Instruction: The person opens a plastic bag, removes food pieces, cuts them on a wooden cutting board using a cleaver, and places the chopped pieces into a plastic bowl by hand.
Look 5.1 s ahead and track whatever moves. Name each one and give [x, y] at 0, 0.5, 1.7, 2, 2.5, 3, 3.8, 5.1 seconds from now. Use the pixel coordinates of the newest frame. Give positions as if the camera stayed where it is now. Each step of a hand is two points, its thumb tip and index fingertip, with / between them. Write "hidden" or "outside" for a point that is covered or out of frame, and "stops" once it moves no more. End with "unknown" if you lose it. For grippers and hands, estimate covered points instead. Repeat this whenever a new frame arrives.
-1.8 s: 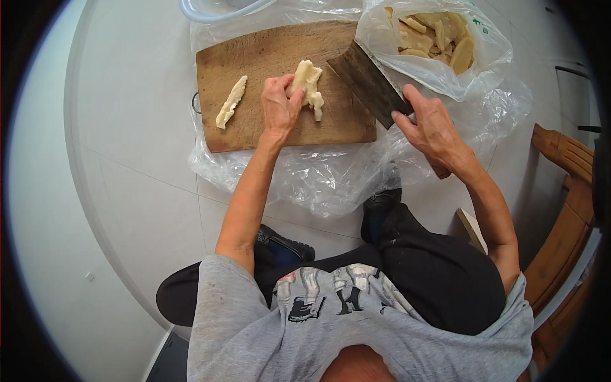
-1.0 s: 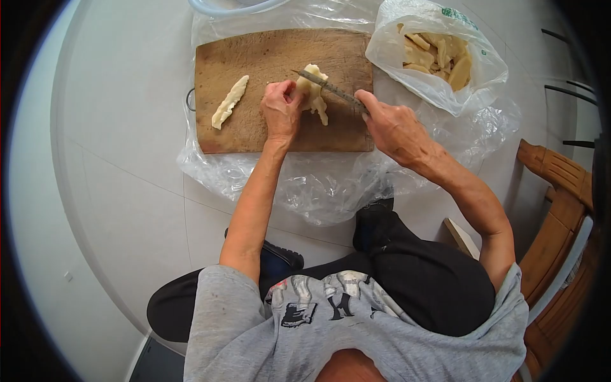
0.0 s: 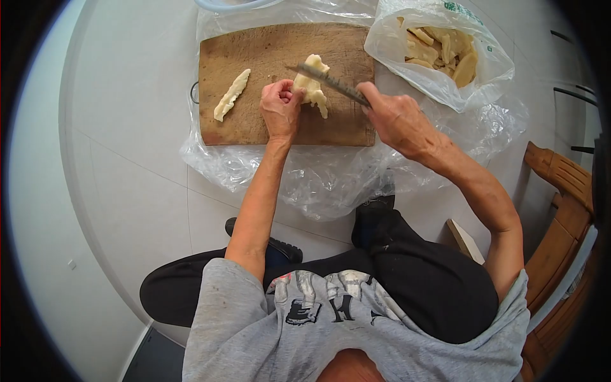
cleaver with wooden handle: [338, 87] [329, 99] [328, 101] [315, 97] [343, 83] [333, 98] [332, 84] [374, 74]
wide pale food piece: [311, 84] [312, 80] [309, 84] [306, 84] [308, 95] [309, 96] [314, 100] [332, 64]
left hand: [301, 90]/[292, 83] [298, 89]/[291, 81] [298, 90]/[290, 85] [295, 90]/[288, 84] [300, 94]/[293, 86] [300, 96]/[292, 92] [299, 95]/[294, 96] [331, 64]/[325, 53]
right hand: [368, 110]/[369, 96] [372, 124]/[364, 110] [375, 120]/[369, 112] [361, 117]/[354, 108] [368, 105]/[374, 94] [368, 123]/[368, 108] [356, 108]/[364, 100] [392, 95]/[400, 86]

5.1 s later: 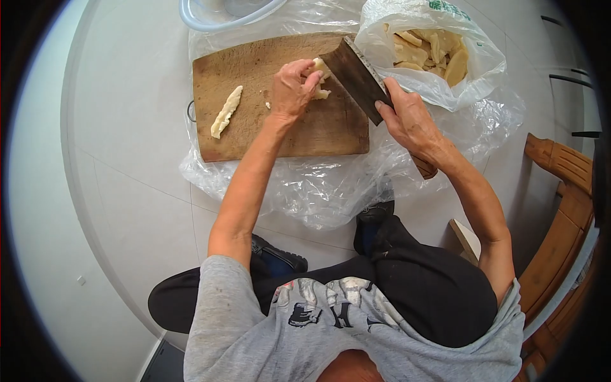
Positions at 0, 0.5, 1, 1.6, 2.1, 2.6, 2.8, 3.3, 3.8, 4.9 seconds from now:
cleaver with wooden handle: [361, 82] [349, 79] [326, 92] [371, 111] [365, 103] [366, 100] [363, 105] [375, 119] [380, 125] [327, 101]
wide pale food piece: [321, 74] [322, 79] [311, 108] [306, 98] [314, 87] [313, 90] [313, 93] [320, 92] [320, 97] [319, 99]
left hand: [319, 75]/[313, 64] [317, 67]/[310, 63] [304, 85]/[295, 77] [288, 99]/[303, 75] [322, 104]/[302, 74] [297, 70]/[297, 58] [284, 81]/[282, 73] [325, 101]/[307, 81] [326, 106]/[305, 102] [329, 116]/[310, 97]
right hand: [380, 102]/[388, 92] [374, 102]/[380, 95] [357, 115]/[360, 106] [387, 129]/[397, 132] [381, 120]/[389, 122] [384, 123]/[392, 121] [383, 131]/[391, 127] [393, 144]/[401, 138] [398, 149]/[405, 144] [364, 120]/[362, 112]

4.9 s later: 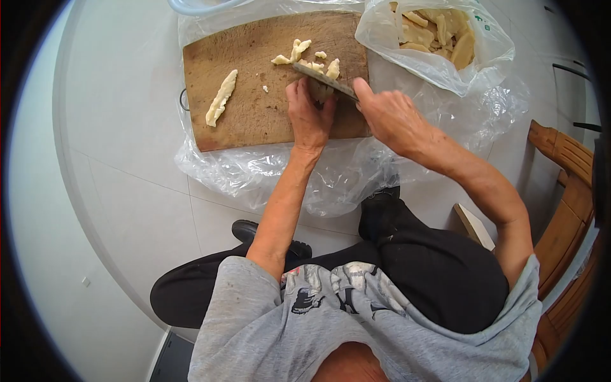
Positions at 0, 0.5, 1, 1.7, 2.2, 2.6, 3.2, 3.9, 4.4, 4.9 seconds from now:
cleaver with wooden handle: [331, 83] [368, 88] [366, 92] [352, 97] [351, 96] [352, 102] [356, 102] [338, 104] [352, 98] [393, 89]
wide pale food piece: [321, 81] [324, 77] [302, 79] [301, 54] [289, 89] [292, 89] [302, 82] [322, 65] [313, 60] [330, 63]
left hand: [332, 99]/[311, 79] [338, 85]/[318, 61] [300, 80]/[293, 77] [296, 54]/[286, 49] [294, 97]/[279, 82] [289, 91]/[282, 82] [303, 93]/[292, 82] [300, 93]/[295, 87] [312, 90]/[303, 71] [339, 90]/[318, 40]
right hand: [371, 104]/[370, 95] [393, 115]/[402, 103] [392, 115]/[401, 107] [375, 114]/[381, 115] [375, 115]/[383, 111] [378, 127]/[387, 121] [382, 129]/[391, 122] [373, 131]/[375, 119] [378, 126]/[388, 118] [410, 113]/[417, 113]

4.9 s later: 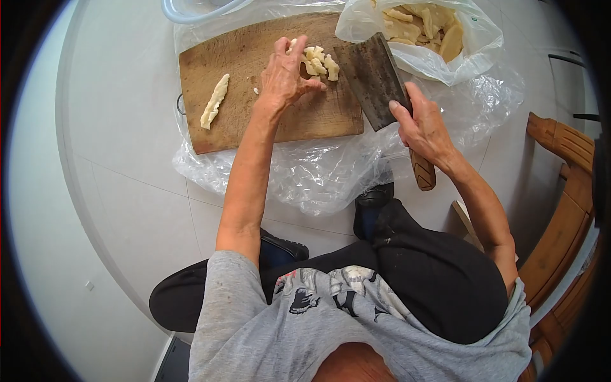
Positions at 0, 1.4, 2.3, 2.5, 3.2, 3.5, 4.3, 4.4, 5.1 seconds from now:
cleaver with wooden handle: [376, 82] [351, 89] [351, 87] [347, 84] [346, 86] [326, 67] [363, 101] [363, 99] [351, 100]
wide pale food piece: [317, 63] [225, 40] hidden hidden hidden hidden hidden hidden hidden
left hand: [326, 88]/[303, 41] [241, 42]/[229, 29] [210, 7]/outside [268, 49]/[271, 40] [306, 73]/[302, 70] [311, 77]/[306, 76] [282, 63]/[285, 51] [273, 70]/[277, 56] outside
right hand: [394, 105]/[402, 105] [371, 105]/[378, 109] [373, 110]/[380, 112] [371, 106]/[378, 108] [372, 110]/[381, 104] [352, 90]/[362, 84] [388, 127]/[395, 119] [388, 123]/[395, 118] [378, 122]/[385, 118]

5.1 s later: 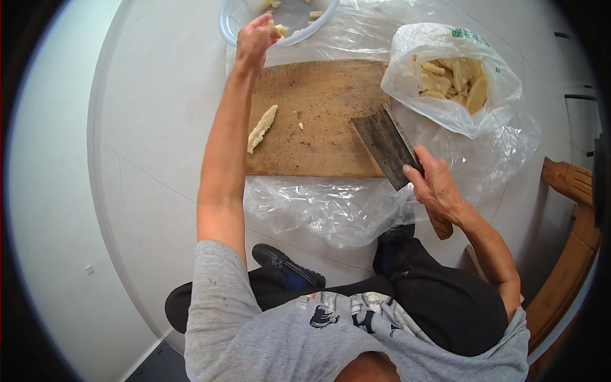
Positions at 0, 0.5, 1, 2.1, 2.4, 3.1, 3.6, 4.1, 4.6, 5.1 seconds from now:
cleaver with wooden handle: [388, 147] [381, 149] [376, 143] [370, 121] [379, 131] [365, 127] [373, 141] [361, 130] [371, 144] [371, 140]
long pale food strip: [262, 128] [262, 128] [297, 135] [345, 124] [345, 126] [345, 128] [343, 133] [343, 132] [341, 137] [339, 139]
left hand: [275, 27]/[272, 15] [261, 75]/[258, 70] [299, 133]/[294, 123] [348, 128]/[342, 121] [346, 128]/[338, 122] [346, 130]/[339, 121] [346, 131]/[338, 126] [344, 131]/[339, 124] [341, 136]/[334, 130] [339, 142]/[335, 134]
right hand: [409, 168]/[415, 165] [402, 169]/[407, 166] [398, 162]/[405, 162] [399, 141]/[402, 136] [403, 157]/[410, 150] [396, 146]/[397, 141] [401, 165]/[406, 159] [395, 151]/[394, 145] [397, 167]/[404, 162] [394, 158]/[402, 152]

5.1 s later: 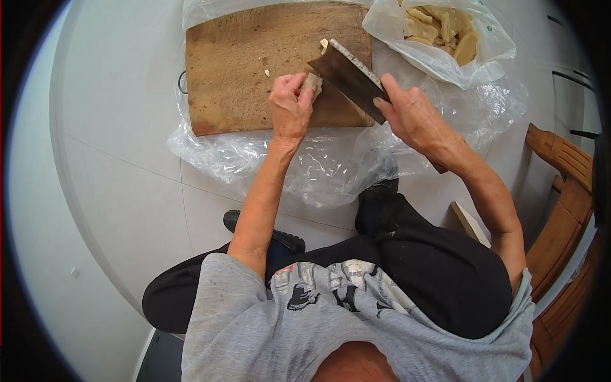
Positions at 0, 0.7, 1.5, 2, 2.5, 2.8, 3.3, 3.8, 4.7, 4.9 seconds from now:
cleaver with wooden handle: [352, 82] [327, 94] [347, 87] [340, 78] [341, 93] [325, 80] [345, 98] [323, 86] [344, 97] [341, 102]
long pale food strip: [312, 85] [311, 94] [311, 80] [311, 84] [308, 86] [313, 91] [310, 91] [313, 96] [302, 89] [300, 91]
left hand: [313, 88]/[307, 80] [311, 91]/[304, 84] [310, 82]/[303, 74] [312, 89]/[306, 78] [309, 83]/[302, 82] [313, 89]/[305, 81] [310, 90]/[302, 87] [308, 94]/[305, 91] [301, 91]/[296, 91] [299, 91]/[295, 88]
right hand: [380, 103]/[390, 97] [370, 116]/[371, 109] [380, 113]/[387, 106] [368, 96]/[376, 88] [378, 117]/[383, 111] [361, 95]/[367, 89] [379, 124]/[385, 117] [357, 105]/[363, 99] [374, 121]/[384, 113] [370, 126]/[380, 119]

